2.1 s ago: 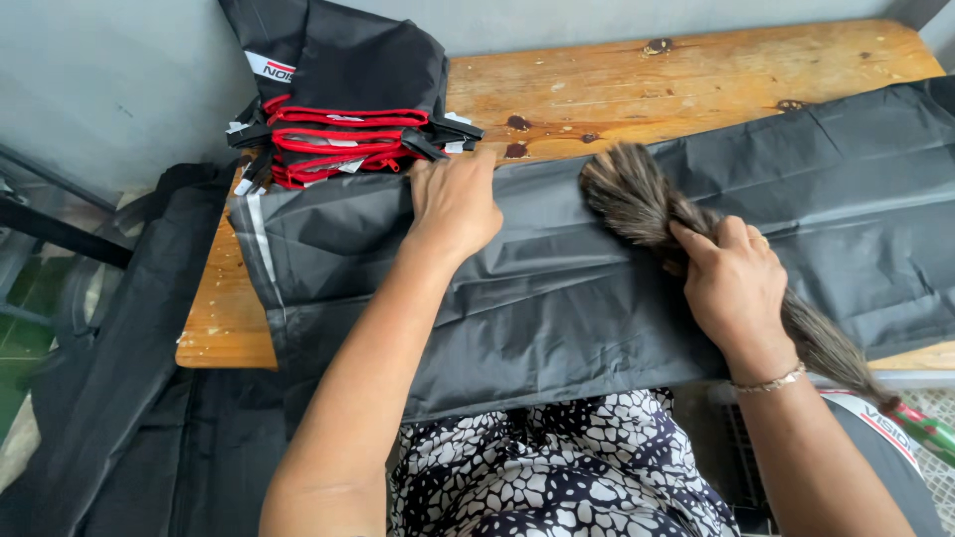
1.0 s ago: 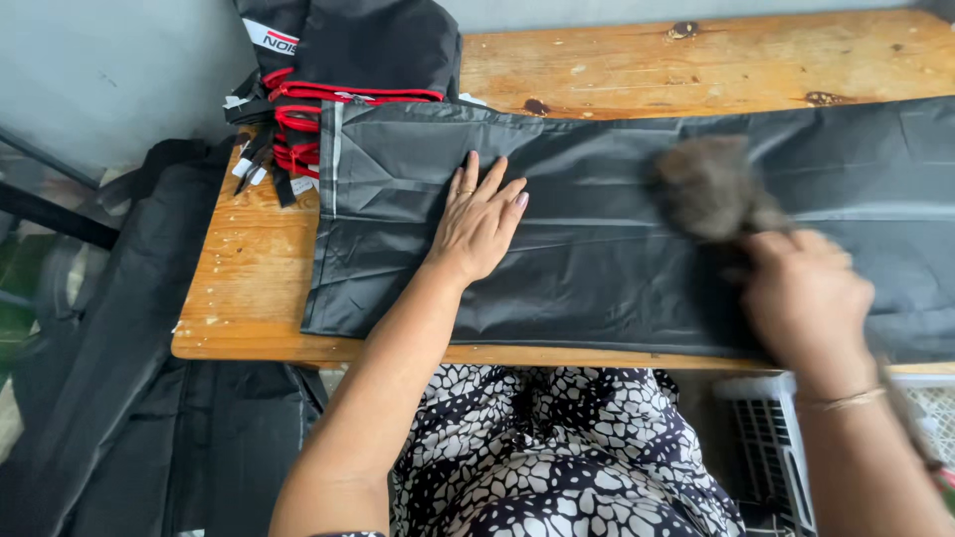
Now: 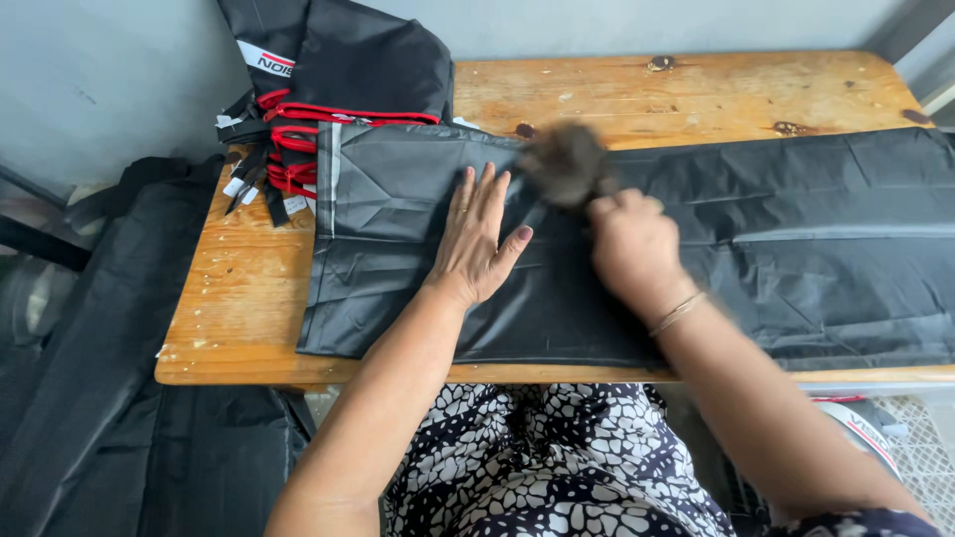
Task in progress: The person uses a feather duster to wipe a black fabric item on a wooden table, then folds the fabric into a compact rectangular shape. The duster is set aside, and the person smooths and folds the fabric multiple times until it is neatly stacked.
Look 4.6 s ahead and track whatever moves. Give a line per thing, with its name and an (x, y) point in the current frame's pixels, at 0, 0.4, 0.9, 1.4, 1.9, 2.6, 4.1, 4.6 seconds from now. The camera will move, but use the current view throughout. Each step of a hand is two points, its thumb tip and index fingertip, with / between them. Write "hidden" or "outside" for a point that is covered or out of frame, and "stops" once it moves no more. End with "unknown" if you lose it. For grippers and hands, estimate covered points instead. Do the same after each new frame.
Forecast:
feather duster with green handle: (671, 291) (695, 261) (691, 345) (728, 339) (745, 326) (699, 331) (753, 319) (757, 330)
left hand: (532, 230)/(505, 175) (542, 239)/(511, 198) (518, 243)/(513, 200) (524, 240)/(513, 199) (537, 216)/(517, 175) (536, 217)/(531, 171) (539, 203)/(527, 171) (561, 268)/(541, 233)
right hand: (607, 221)/(604, 219) (653, 194)/(652, 198) (627, 288)/(619, 286) (635, 284)/(621, 268) (688, 271)/(669, 250) (605, 283)/(589, 264) (680, 266)/(680, 255) (660, 282)/(641, 269)

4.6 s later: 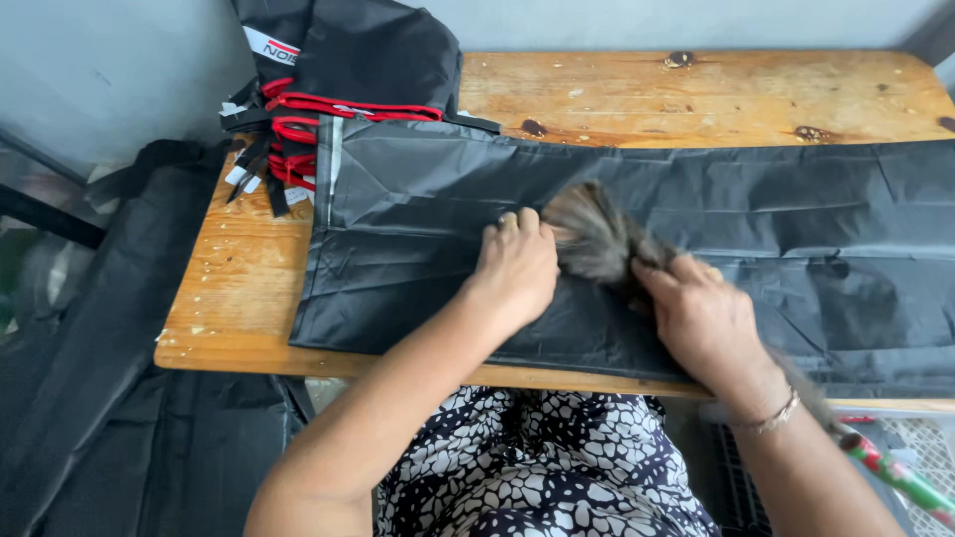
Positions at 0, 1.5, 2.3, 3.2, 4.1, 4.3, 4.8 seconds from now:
feather duster with green handle: (754, 346) (661, 249) (715, 357) (749, 364) (799, 328) (732, 364) (795, 319)
left hand: (556, 272)/(537, 236) (567, 274)/(558, 234) (581, 263)/(538, 203) (583, 269)/(540, 201) (589, 271)/(546, 222) (587, 270)/(542, 205) (588, 272)/(544, 202)
right hand: (656, 292)/(637, 277) (535, 224)/(540, 220) (602, 297)/(581, 282) (647, 297)/(631, 288) (729, 238)/(719, 233) (642, 283)/(626, 266) (727, 241)/(719, 224)

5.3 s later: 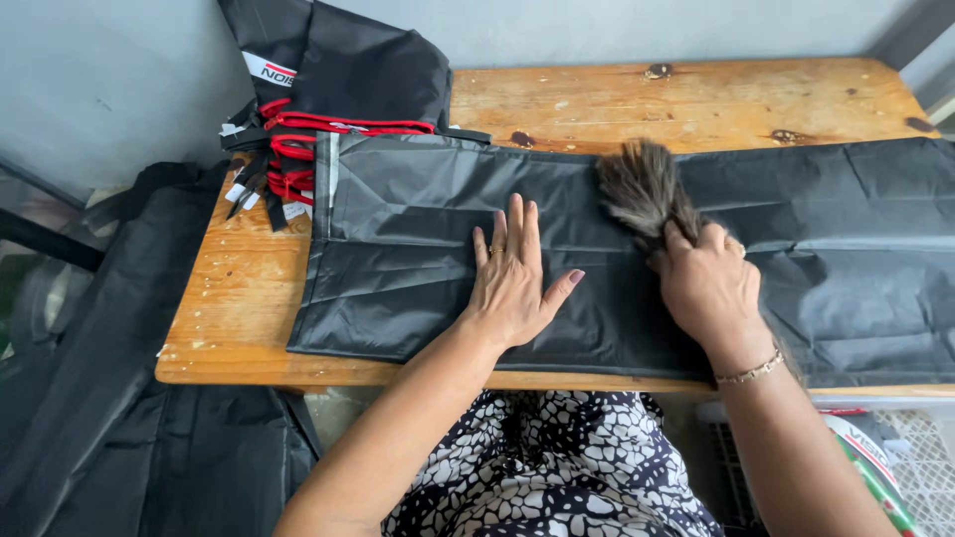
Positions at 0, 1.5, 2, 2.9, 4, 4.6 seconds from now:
feather duster with green handle: (761, 331) (687, 370) (655, 386) (704, 359) (783, 350) (791, 357)
long black fabric garment with red accent: (642, 265) (620, 299) (620, 285) (616, 301) stops
left hand: (578, 273)/(529, 205) (597, 266)/(550, 219) (583, 287)/(551, 238) (589, 282)/(552, 232) stops
right hand: (657, 260)/(668, 230) (655, 296)/(644, 260) (598, 316)/(593, 285) (659, 268)/(656, 243) (767, 259)/(768, 244) (773, 260)/(785, 233)

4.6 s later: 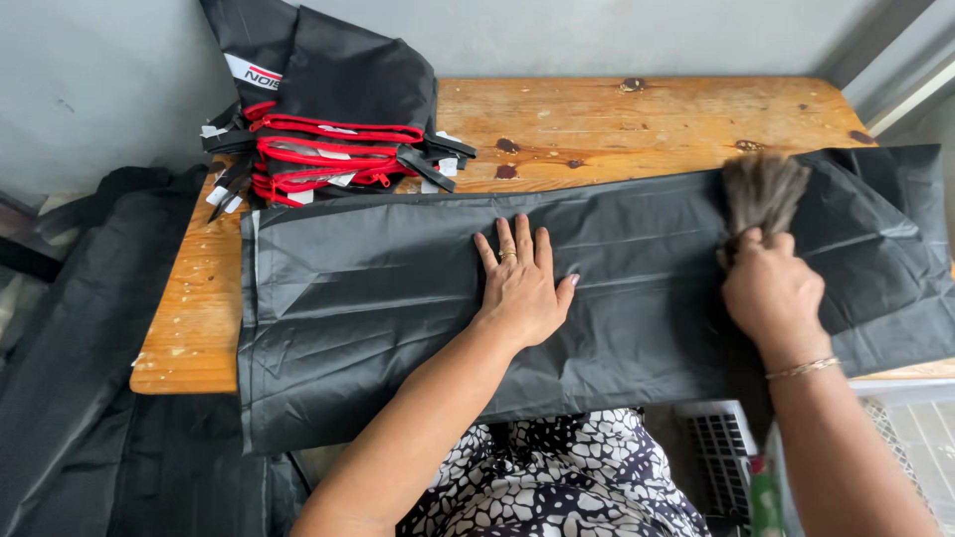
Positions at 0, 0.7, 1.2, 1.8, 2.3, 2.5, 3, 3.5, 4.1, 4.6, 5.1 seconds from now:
feather duster with green handle: (761, 351) (714, 346) (766, 308) (642, 148) (614, 160) stops
left hand: (573, 280)/(539, 235) (573, 275)/(539, 230) (557, 274)/(529, 231) (570, 293)/(521, 245) (573, 298)/(533, 266) (573, 298)/(536, 268) (572, 308)/(537, 272) (570, 322)/(537, 298) (559, 335)/(534, 344) (578, 376)/(557, 368) (546, 273)/(513, 229)
right hand: (743, 260)/(752, 235) (662, 257)/(688, 231) (682, 248)/(721, 222) (566, 159)/(550, 147) (551, 176)/(526, 142) (560, 207)/(565, 195) (570, 219)/(585, 192) (608, 211)/(606, 188) (612, 332)/(609, 318) (607, 343)/(604, 310) (649, 332)/(633, 304)

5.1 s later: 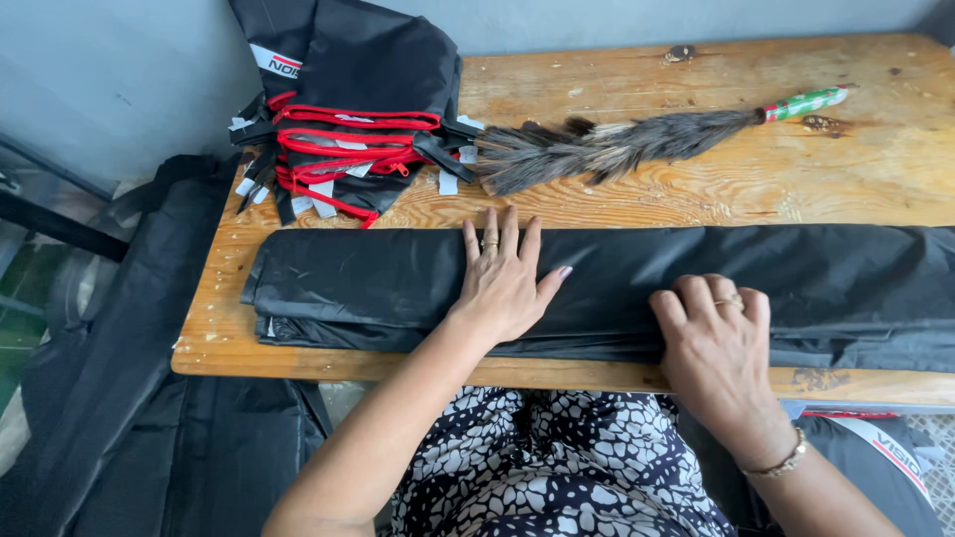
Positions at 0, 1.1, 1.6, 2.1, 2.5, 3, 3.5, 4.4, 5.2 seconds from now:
long black fabric garment with red accent: (619, 291) (597, 296) (576, 293) (558, 288) (549, 292) (552, 290) (538, 291) (537, 295) (548, 304)
left hand: (565, 270)/(533, 221) (558, 288)/(560, 235) (647, 259)/(632, 213) (659, 272)/(645, 209) (677, 317)/(665, 223) (677, 309)/(650, 213) (676, 314)/(653, 216) (672, 313)/(643, 217) (669, 246)/(632, 232)
right hand: (678, 337)/(662, 305) (720, 349)/(691, 281) (708, 315)/(667, 269) (817, 274)/(783, 244) (796, 334)/(788, 229) (672, 290)/(671, 225) (722, 233)/(753, 196) (693, 213)/(719, 206) (703, 220)/(723, 200)

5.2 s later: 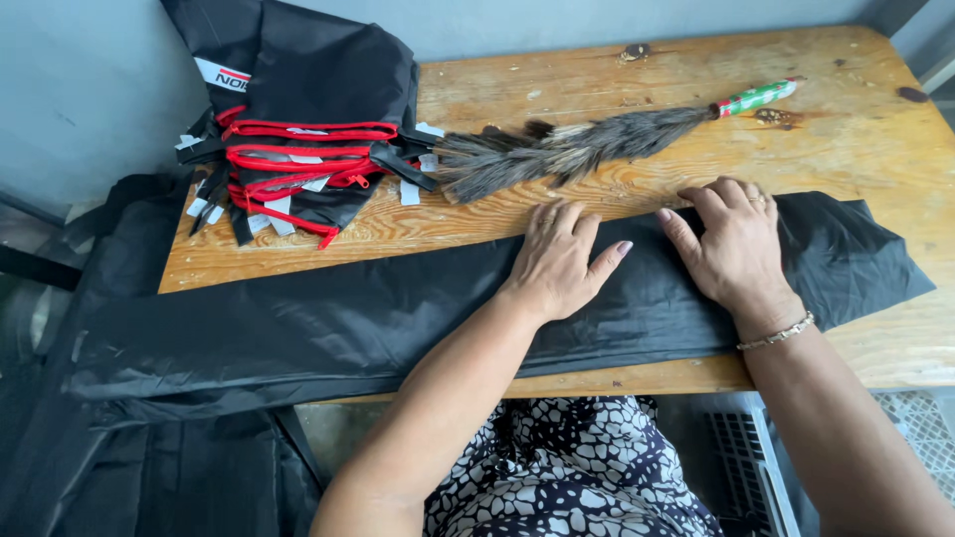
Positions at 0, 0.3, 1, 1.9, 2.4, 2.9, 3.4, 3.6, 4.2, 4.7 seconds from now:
long black fabric garment with red accent: (515, 310) (509, 310) (509, 315) (512, 313) (513, 309) (514, 309) (525, 309) (525, 301) (515, 288) (514, 283)
left hand: (628, 247)/(593, 233) (618, 233)/(577, 233) (617, 231)/(563, 239) (587, 227)/(562, 220) (580, 225)/(560, 222) (576, 217)/(557, 218) (605, 301)/(577, 238) (585, 364)/(568, 263) (554, 321)/(576, 268) (553, 312)/(582, 269)
right hand: (662, 217)/(682, 196) (684, 208)/(691, 210) (735, 179)/(759, 224) (693, 246)/(735, 189) (639, 290)/(639, 230) (572, 324)/(577, 259) (598, 380)/(598, 305) (645, 347)/(617, 311) (611, 338)/(611, 333) (595, 345)/(583, 335)

